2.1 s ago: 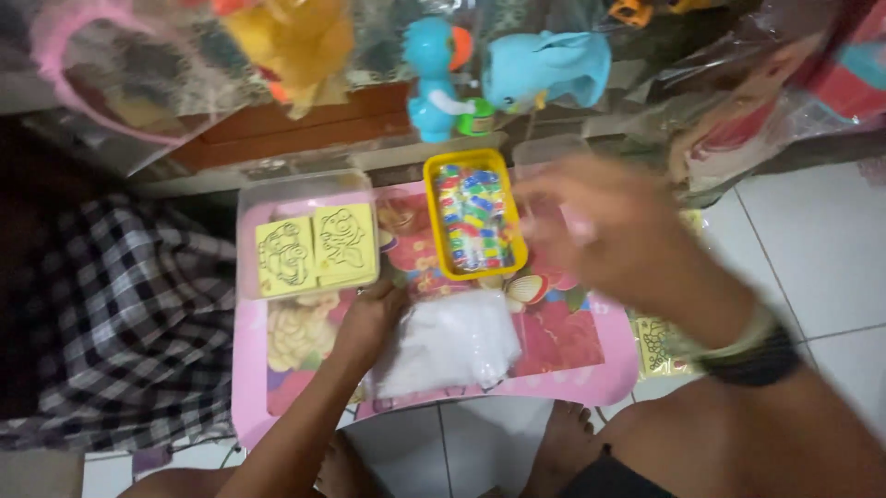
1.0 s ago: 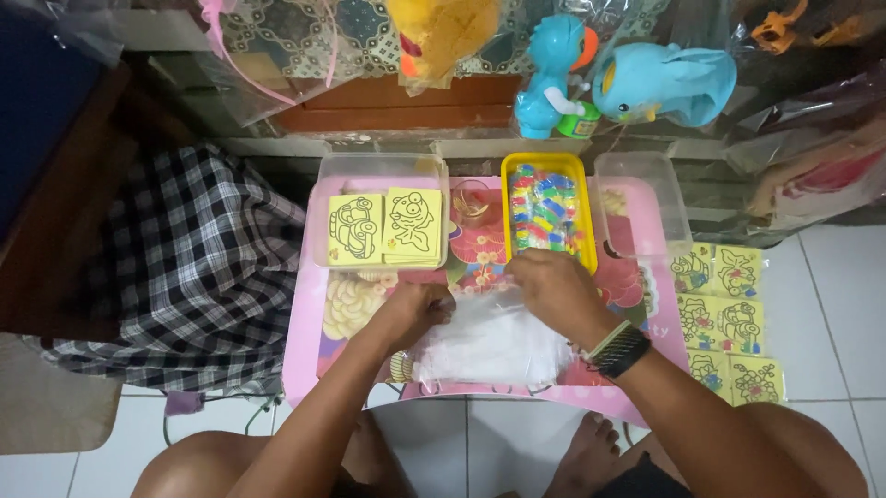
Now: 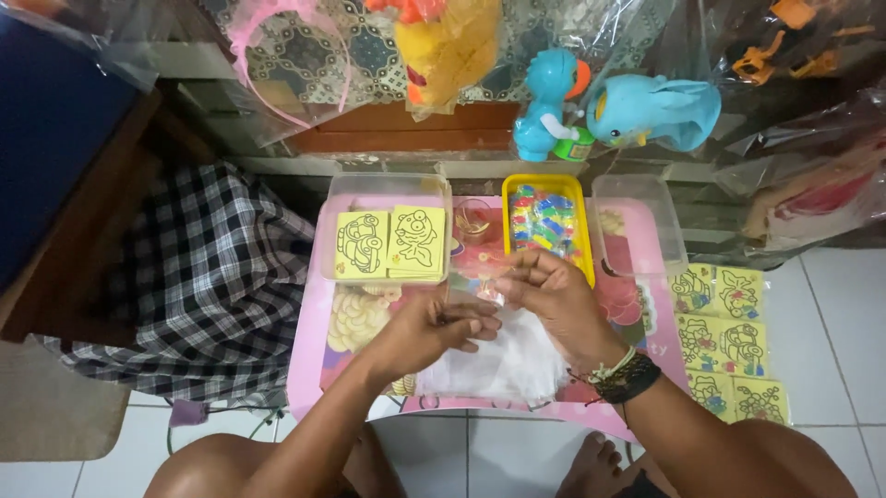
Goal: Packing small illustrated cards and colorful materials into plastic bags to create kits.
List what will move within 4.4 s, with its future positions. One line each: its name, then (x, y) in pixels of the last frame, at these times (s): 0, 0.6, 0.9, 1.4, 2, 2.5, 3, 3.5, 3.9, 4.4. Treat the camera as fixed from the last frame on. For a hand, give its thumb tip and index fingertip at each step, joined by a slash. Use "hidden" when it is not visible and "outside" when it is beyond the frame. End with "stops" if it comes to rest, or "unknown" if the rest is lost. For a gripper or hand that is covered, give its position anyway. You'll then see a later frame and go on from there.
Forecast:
yellow fish picture card: (417, 241) (417, 241) (417, 241) (417, 241) (417, 241) (417, 241) (417, 241) (417, 241) (416, 244) (471, 178)
small clear plastic bag: (485, 315) (476, 324) (468, 332) (463, 352) (470, 313) (476, 319) (479, 322) (469, 337) (454, 336) (460, 322)
left hand: (480, 325)/(491, 313) (474, 309)/(472, 306) (475, 311)/(472, 302) (447, 290)/(517, 320) (473, 305)/(452, 296) (476, 315)/(468, 298) (475, 321)/(476, 307) (456, 337)/(458, 326) (438, 350)/(443, 340) (447, 327)/(449, 313)
right hand: (496, 284)/(502, 261) (499, 291)/(502, 272) (487, 319)/(482, 298) (495, 323)/(490, 324) (492, 321)/(482, 294) (489, 305)/(483, 278) (485, 310)/(485, 304) (462, 240)/(462, 229) (423, 257)/(418, 210) (515, 160)/(520, 159)

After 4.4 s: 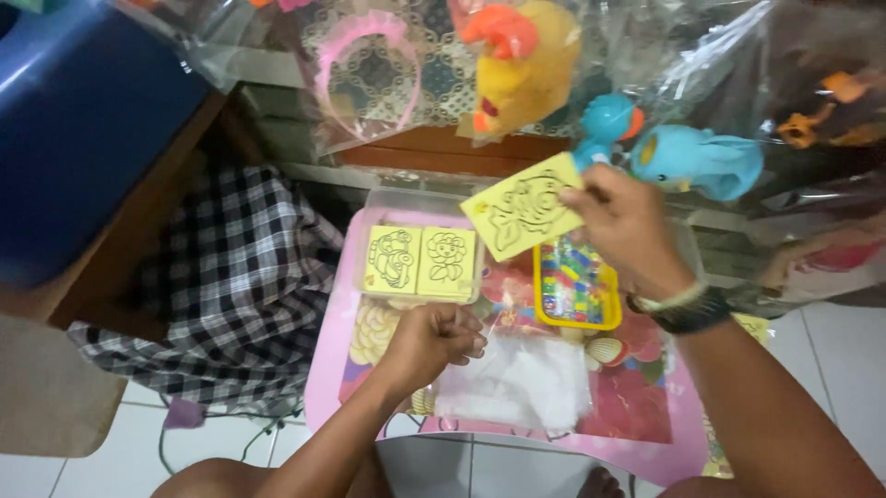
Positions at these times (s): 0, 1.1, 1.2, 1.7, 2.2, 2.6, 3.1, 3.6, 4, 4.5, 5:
yellow fish picture card: (526, 206) (575, 318) (564, 320) (538, 340) (557, 335) (533, 285) (539, 276) (529, 275) (543, 290) (544, 294) (539, 299)
small clear plastic bag: (491, 343) (538, 327) (534, 324) (520, 330) (533, 324) (507, 274) (516, 262) (503, 259) (514, 276) (515, 282) (516, 289)
packet of multicolored pieces: hidden hidden hidden hidden hidden hidden (556, 273) (596, 280) (621, 281) (609, 283) (589, 312)
left hand: (479, 346)/(480, 333) (527, 341)/(528, 329) (529, 337)/(528, 326) (521, 323)/(523, 306) (522, 348)/(526, 335) (502, 298)/(496, 292) (506, 287)/(506, 277) (498, 284)/(496, 275) (511, 300)/(505, 292) (510, 307)/(504, 298) (504, 312)/(502, 290)
right hand: (565, 194)/(570, 194) (580, 302)/(577, 302) (565, 309)/(565, 299) (559, 312)/(559, 305) (568, 292)/(564, 284) (598, 285)/(591, 277) (548, 274)/(543, 269) (607, 264)/(599, 243) (604, 295)/(605, 257) (617, 294)/(596, 266) (603, 327)/(584, 319)

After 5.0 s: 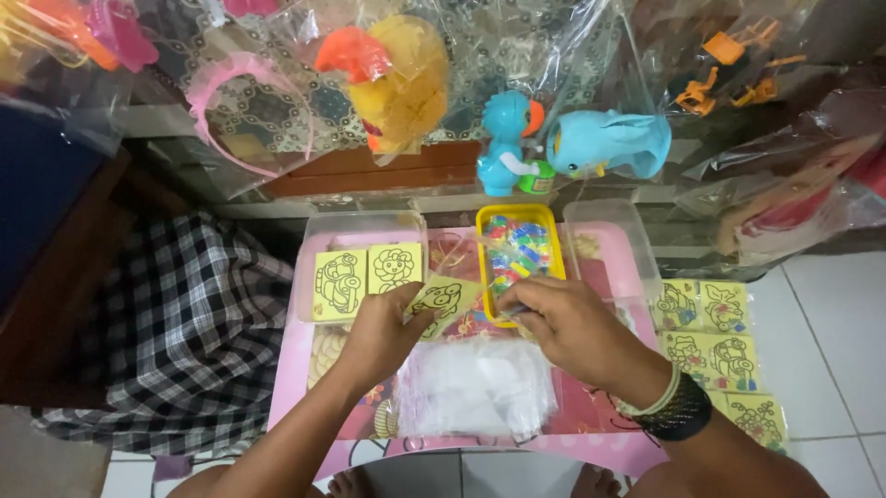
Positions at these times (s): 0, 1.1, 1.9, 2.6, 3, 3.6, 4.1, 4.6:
yellow fish picture card: (440, 304) (451, 314) (351, 266) (334, 276) (338, 278) (351, 283) (423, 298) (432, 307)
small clear plastic bag: (446, 292) (457, 304) (351, 241) (339, 249) (344, 249) (356, 257) (429, 288) (436, 297)
packet of multicolored pieces: (509, 306) (493, 285) (352, 252) (338, 262) (343, 263) (358, 270) (431, 290) (441, 296)
thin small stick: hidden hidden hidden hidden hidden (458, 248) (483, 241) (452, 282)
left hand: (435, 318)/(433, 295) (443, 327)/(453, 307) (367, 278)/(352, 274) (342, 287)/(338, 278) (349, 288)/(343, 283) (360, 293)/(354, 287) (414, 314)/(416, 296) (433, 322)/(432, 310)
right hand: (526, 319)/(504, 314) (494, 290)/(490, 280) (462, 243)/(459, 237) (440, 253)/(441, 249) (440, 259)/(443, 254) (454, 247)/(456, 239) (503, 230)/(500, 222) (460, 271)/(451, 267)

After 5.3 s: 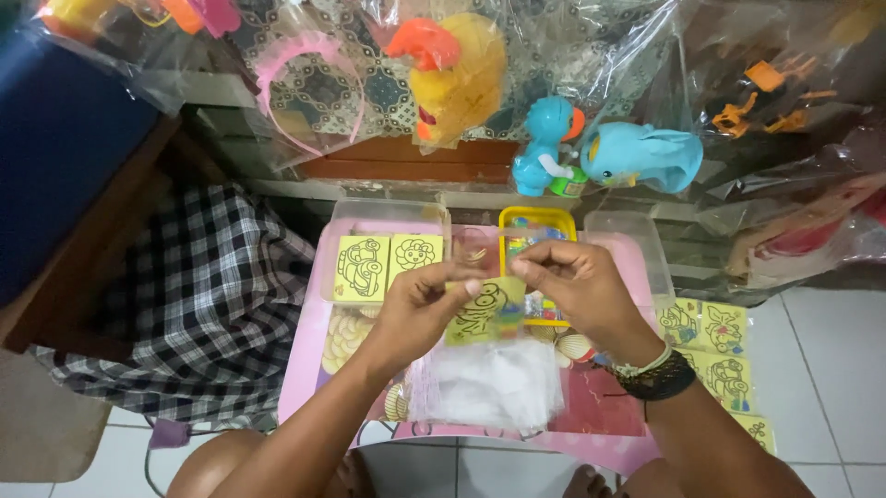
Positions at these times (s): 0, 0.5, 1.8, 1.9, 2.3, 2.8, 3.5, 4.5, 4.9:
yellow fish picture card: (485, 310) (488, 308) (478, 297) (481, 299) (484, 296) (687, 318) (682, 413) hidden hidden
small clear plastic bag: (485, 300) (491, 293) (478, 293) (481, 296) (485, 293) (688, 315) (682, 413) hidden hidden
packet of multicolored pieces: (508, 313) (511, 326) (501, 304) (504, 310) (511, 311) (718, 339) (698, 430) hidden hidden
left hand: (484, 293)/(491, 274) (463, 272)/(457, 223) (455, 276)/(455, 270) (458, 281)/(458, 271) (460, 277)/(458, 274) (449, 317)/(454, 309) (337, 268)/(347, 268) (440, 328)/(445, 318) (441, 325)/(442, 306)
right hand: (519, 268)/(512, 263) (534, 246)/(523, 267) (509, 285)/(510, 277) (511, 277)/(512, 273) (515, 280)/(519, 275) (731, 315)/(729, 308) (705, 405)/(701, 405) (719, 387)/(720, 378) (572, 294)/(563, 283)

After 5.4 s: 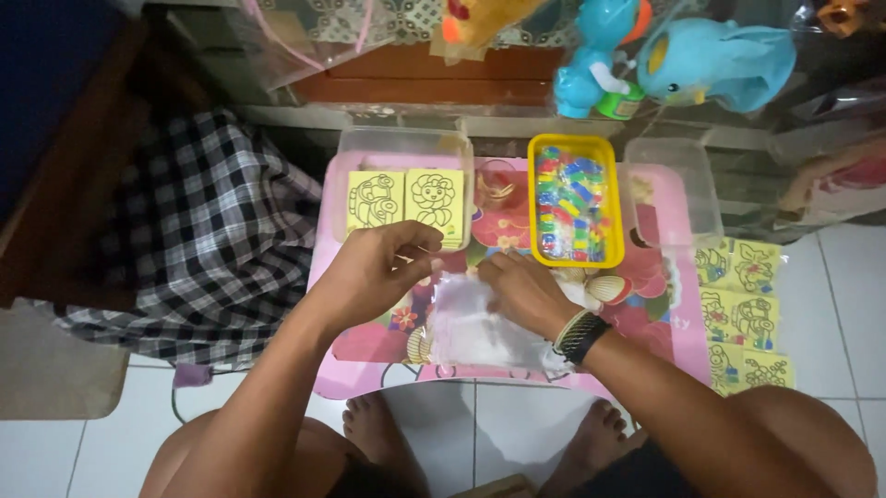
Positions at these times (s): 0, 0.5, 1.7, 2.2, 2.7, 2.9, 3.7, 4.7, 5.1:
small clear plastic bag: (478, 307) (481, 305) (494, 315) (495, 318) (499, 308) (499, 309) (420, 279) (261, 222) (264, 231)
left hand: (426, 267)/(437, 249) (453, 259)/(440, 230) (496, 286)/(494, 269) (497, 290)/(492, 273) (493, 284)/(502, 278) (501, 280)/(512, 289) (416, 275)/(427, 260) (276, 246)/(289, 229) (280, 248)/(292, 231)
right hand: (491, 310)/(481, 275) (512, 262)/(501, 259) (511, 281)/(507, 255) (532, 253)/(533, 231) (543, 296)/(520, 268) (504, 298)/(501, 242) (482, 209)/(477, 197) (380, 227)/(406, 176) (397, 196)/(402, 172)

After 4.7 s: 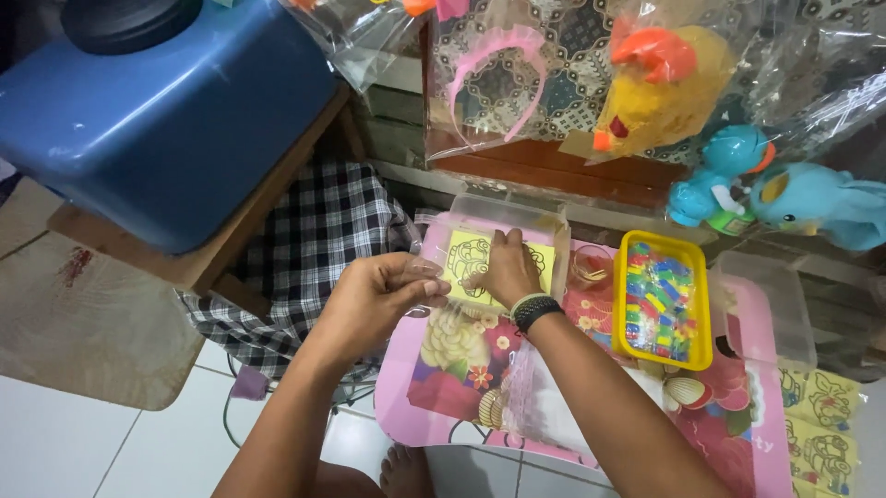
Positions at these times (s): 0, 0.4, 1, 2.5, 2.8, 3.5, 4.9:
yellow car picture card: (471, 267) (470, 270) (675, 267) (686, 338) (668, 359) (633, 372) (581, 316)
small clear plastic bag: (422, 270) (423, 277) (532, 326) (655, 347) (652, 356) (631, 355) (596, 300)
left hand: (434, 292)/(440, 279) (436, 294)/(442, 281) (530, 311)/(536, 298) (637, 352)/(633, 350) (647, 344)/(639, 340) (630, 346)/(634, 329) (565, 327)/(552, 325)
right hand: (469, 285)/(497, 245) (489, 261)/(497, 241) (709, 264)/(727, 270) (723, 321)/(720, 310) (698, 339)/(701, 332) (662, 369)/(665, 352) (665, 307)/(665, 303)

